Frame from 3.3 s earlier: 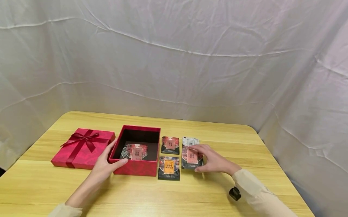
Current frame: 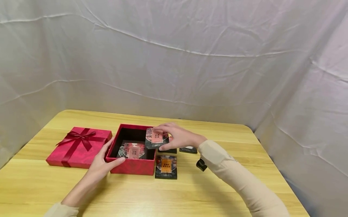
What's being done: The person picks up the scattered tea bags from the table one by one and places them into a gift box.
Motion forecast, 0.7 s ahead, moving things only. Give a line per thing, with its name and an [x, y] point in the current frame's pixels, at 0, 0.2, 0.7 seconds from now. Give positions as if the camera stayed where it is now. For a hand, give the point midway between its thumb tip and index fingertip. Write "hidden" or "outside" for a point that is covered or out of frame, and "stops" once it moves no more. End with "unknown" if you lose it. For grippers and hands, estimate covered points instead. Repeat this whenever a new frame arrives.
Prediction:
black tea bag with pink label: [157, 138] [152, 140] [142, 139]
right hand: [157, 138] [152, 140] [141, 138]

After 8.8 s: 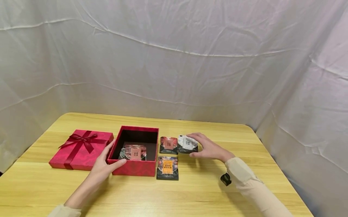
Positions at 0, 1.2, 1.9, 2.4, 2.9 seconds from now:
black tea bag with white label: [188, 144] [182, 140] [174, 137] [165, 135] [158, 133]
right hand: [189, 145] [184, 140] [176, 137] [167, 135] [161, 133]

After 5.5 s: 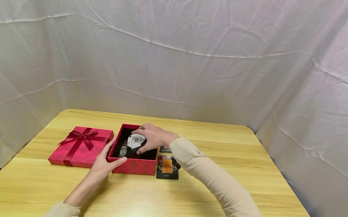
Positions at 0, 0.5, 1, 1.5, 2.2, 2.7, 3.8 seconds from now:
black tea bag with white label: [136, 143] [140, 150] stops
right hand: [135, 142] [136, 142] [143, 137] [157, 139] [169, 151] [173, 163] [172, 170]

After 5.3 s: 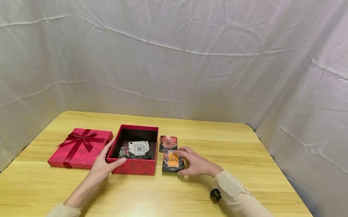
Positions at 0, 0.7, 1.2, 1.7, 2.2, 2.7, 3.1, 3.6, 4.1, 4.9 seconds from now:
black tea bag with orange label: [173, 161] [176, 156] [176, 153] [176, 148] [170, 140] [161, 136] [158, 135] [149, 135] [142, 136] [137, 141]
right hand: [177, 162] [180, 157] [180, 154] [181, 149] [174, 141] [166, 137] [161, 135] [152, 135] [145, 136] [139, 139]

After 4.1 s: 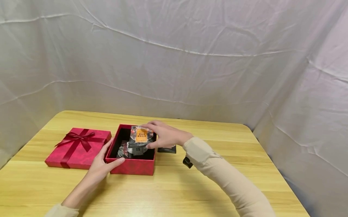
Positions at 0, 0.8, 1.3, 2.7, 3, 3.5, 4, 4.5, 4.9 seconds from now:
black tea bag with orange label: [141, 136] [136, 141] [134, 142] [139, 152] stops
right hand: [144, 136] [138, 139] [136, 141] [140, 136] [149, 129] [161, 130] [167, 136] [169, 142] [169, 143]

